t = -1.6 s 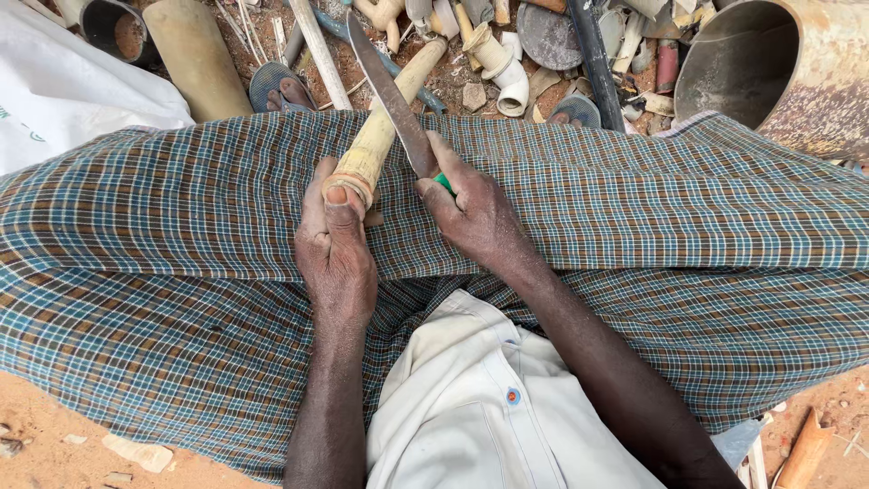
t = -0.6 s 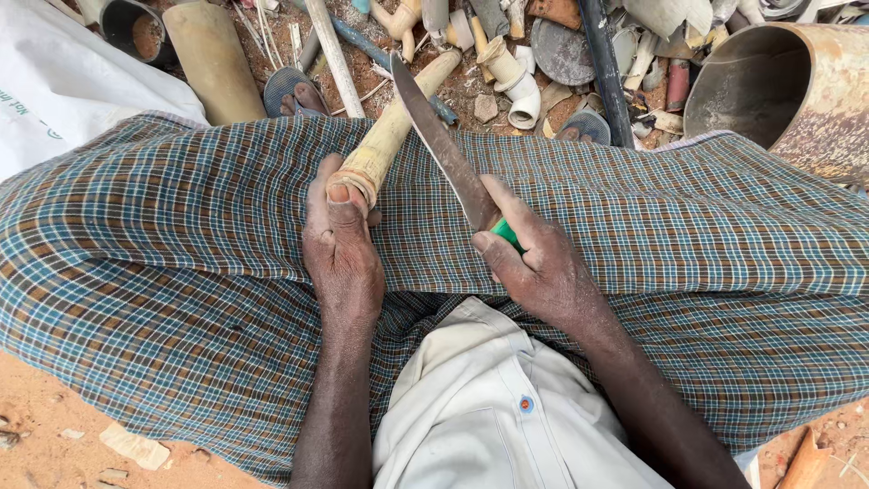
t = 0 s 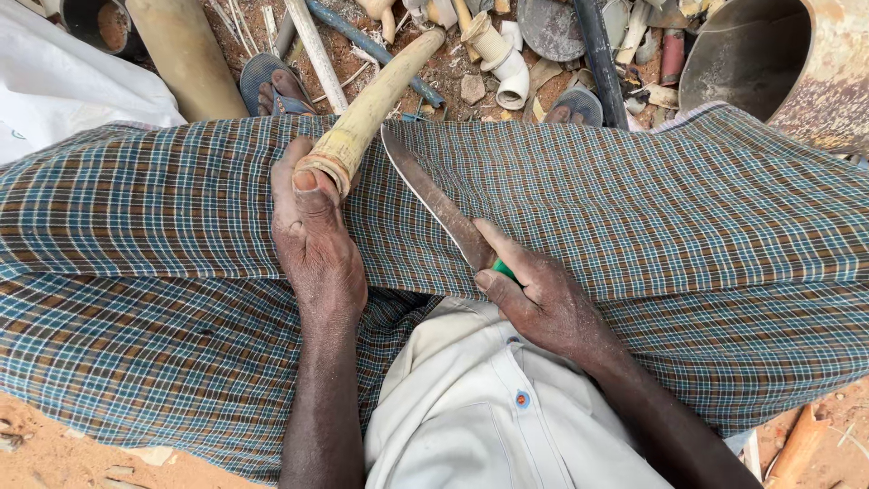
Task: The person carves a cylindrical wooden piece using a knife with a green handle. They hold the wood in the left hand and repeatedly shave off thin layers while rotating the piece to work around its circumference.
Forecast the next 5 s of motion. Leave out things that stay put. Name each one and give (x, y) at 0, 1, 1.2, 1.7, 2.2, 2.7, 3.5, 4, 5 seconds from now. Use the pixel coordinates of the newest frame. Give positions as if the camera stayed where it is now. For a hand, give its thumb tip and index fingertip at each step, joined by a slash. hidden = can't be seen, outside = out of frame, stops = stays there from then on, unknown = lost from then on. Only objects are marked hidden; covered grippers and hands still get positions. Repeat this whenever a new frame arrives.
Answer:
knife with green handle: (455, 224) (446, 210) (442, 226) (452, 187) (404, 134) (386, 140) (378, 131) stops
left hand: (301, 184)/(304, 141) (305, 181)/(305, 145) (292, 182)/(294, 148) (302, 175)/(307, 145) (323, 182)/(328, 157) (321, 179)/(326, 153) (323, 180)/(323, 152) (319, 180)/(322, 152) (317, 177)/(321, 144)
right hand: (482, 283)/(484, 223) (471, 265)/(479, 210) (466, 276)/(471, 217) (476, 249)/(477, 186) (410, 176)/(411, 121) (397, 184)/(390, 120) (397, 194)/(406, 124) (386, 200)/(399, 133) (385, 184)/(395, 122)

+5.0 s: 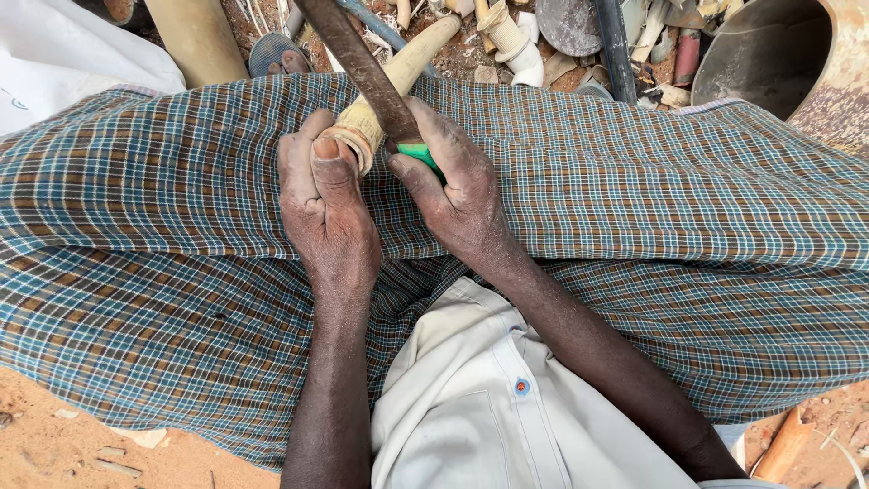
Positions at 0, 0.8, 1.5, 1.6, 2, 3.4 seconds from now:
knife with green handle: (384, 102) (349, 126) (407, 79) (418, 74) (416, 90) (396, 121)
left hand: (327, 145)/(330, 115) (323, 144)/(334, 116) (321, 153)/(331, 122) (320, 156)/(329, 122) (323, 165)/(326, 137) (320, 161)/(320, 129)
right hand: (394, 161)/(408, 96) (395, 160)/(387, 125) (404, 132)/(421, 66) (415, 133)/(436, 72) (423, 153)/(422, 95) (405, 175)/(401, 119)

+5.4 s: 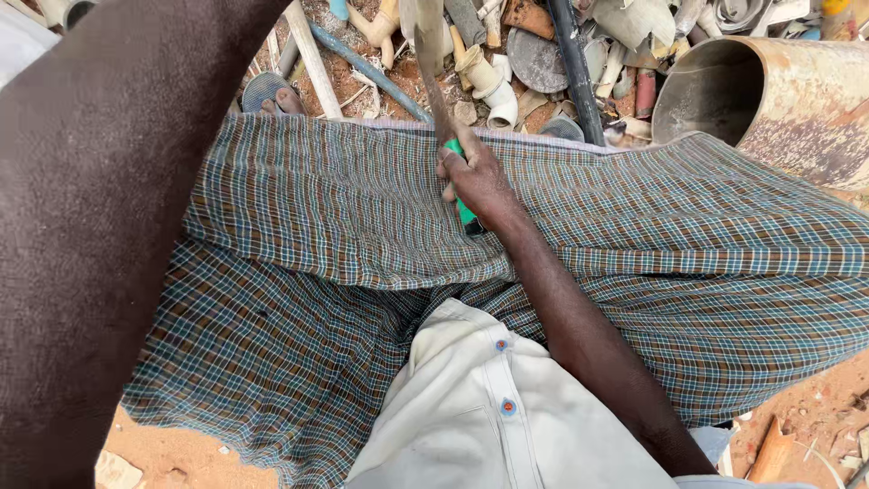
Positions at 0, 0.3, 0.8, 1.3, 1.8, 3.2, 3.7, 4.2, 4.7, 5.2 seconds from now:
knife with green handle: (443, 120) (446, 132) (448, 90) (455, 123) (439, 93) (423, 91) (436, 112) (407, 97) (421, 89) (416, 131)
cream cylindrical stick with ridged end: hidden hidden hidden hidden outside (386, 8) (399, 36) (378, 24) (394, 17) (375, 44)
right hand: (442, 156)/(458, 120) (447, 164)/(454, 137) (439, 152)/(466, 101) (454, 164)/(474, 123) (447, 157)/(466, 111) (440, 156)/(452, 107) (451, 174)/(462, 129) (430, 162)/(446, 106) (429, 161)/(458, 100) (428, 188)/(450, 135)

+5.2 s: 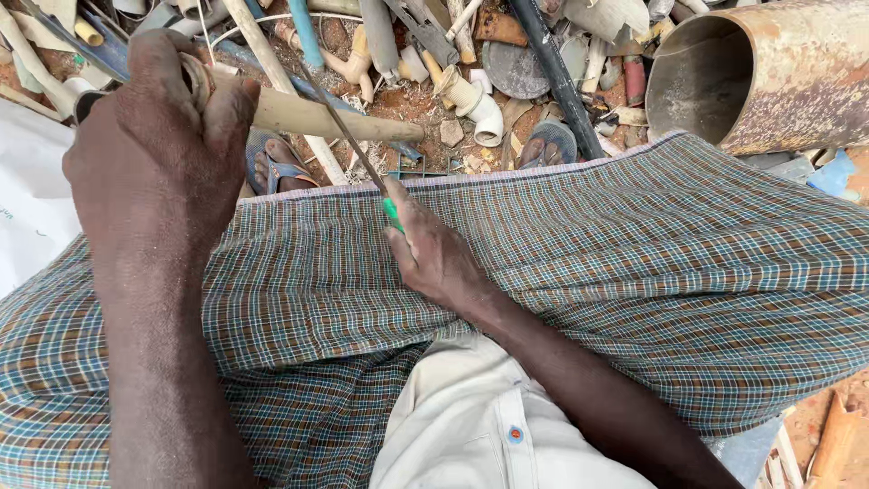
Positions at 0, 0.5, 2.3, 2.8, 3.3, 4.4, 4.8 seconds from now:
knife with green handle: (372, 174) (394, 161) (393, 166) (419, 158) (421, 175) (393, 142) (399, 146)
cream cylindrical stick with ridged end: (296, 114) (276, 94) (282, 97) (296, 75) (321, 97) (323, 102) (338, 114)
left hand: (248, 73)/(187, 57) (193, 29)/(185, 39) (212, 17)/(220, 58) (238, 26)/(239, 63) (271, 15)/(277, 57) (299, 37)/(293, 52) (327, 36)/(316, 49)
right hand: (395, 228)/(408, 173) (397, 216)/(412, 159) (398, 218)/(406, 157) (422, 191)/(429, 141) (416, 209)/(433, 158) (413, 199)/(421, 143) (417, 204)/(429, 151)

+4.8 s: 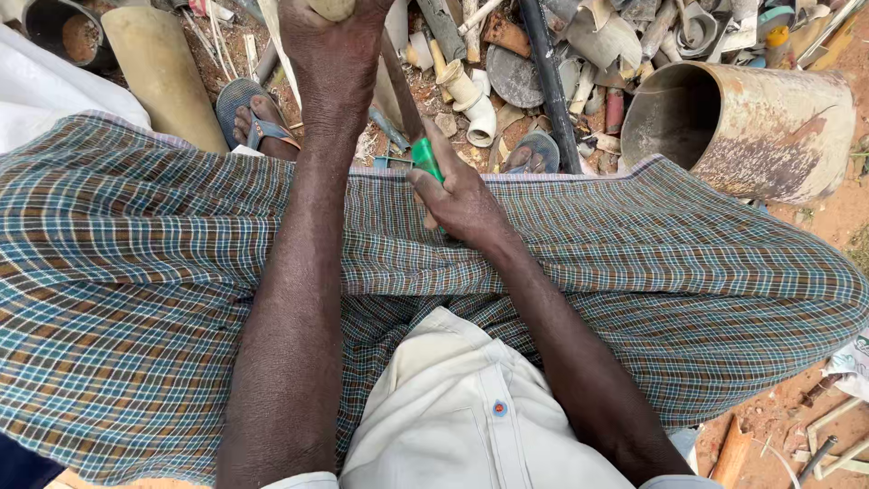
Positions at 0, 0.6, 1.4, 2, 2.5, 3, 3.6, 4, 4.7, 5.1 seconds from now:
knife with green handle: (413, 122) (427, 137) (406, 118) (435, 157) (433, 158) (443, 144) (421, 122) (432, 145) (409, 139) (413, 138)
cream cylindrical stick with ridged end: (373, 71) (357, 46) (337, 45) (351, 59) (345, 60) (336, 47) (352, 36) (346, 52) (331, 59) (343, 58)
left hand: outside/(367, 2) outside outside (350, 11)/outside (347, 3)/outside (328, 9)/outside outside (333, 8)/outside (332, 10)/(315, 4) (356, 16)/(344, 17)
right hand: (421, 181)/(439, 133) (430, 180)/(445, 135) (421, 174)/(433, 126) (429, 188)/(445, 142) (429, 186)/(440, 152) (431, 170)/(446, 126) (423, 180)/(442, 134) (426, 179)/(442, 140) (420, 188)/(432, 140) (422, 188)/(439, 143)

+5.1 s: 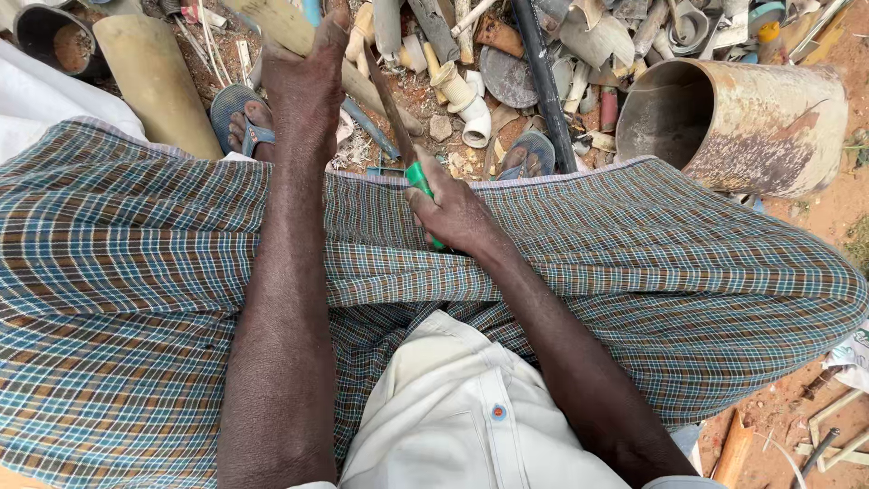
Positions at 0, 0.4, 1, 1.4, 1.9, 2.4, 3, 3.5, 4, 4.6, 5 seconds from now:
knife with green handle: (405, 145) (418, 137) (413, 151) (401, 146) (417, 154) (422, 157) (393, 147) (394, 155) (410, 145) (415, 148) (429, 153)
cream cylindrical stick with ridged end: (333, 68) (359, 55) (301, 55) (292, 52) (295, 56) (295, 54) (311, 52) (289, 60) (305, 45) (372, 58) (367, 59)
left hand: (344, 27)/(333, 27) (395, 60)/(372, 53) (338, 36)/(324, 51) (329, 34)/(312, 39) (338, 33)/(323, 49) (335, 31)/(320, 45) (350, 36)/(335, 39) (325, 34)/(297, 41) (344, 30)/(326, 52) (403, 52)/(379, 56) (405, 61)/(385, 74)
right hand: (415, 194)/(431, 150) (424, 193)/(438, 151) (411, 195)/(429, 147) (409, 200)/(425, 151) (409, 199)/(429, 156) (407, 195)/(430, 152) (391, 198)/(418, 146) (395, 203)/(416, 155) (394, 180)/(409, 155) (409, 177)/(416, 165) (420, 186)/(435, 156)

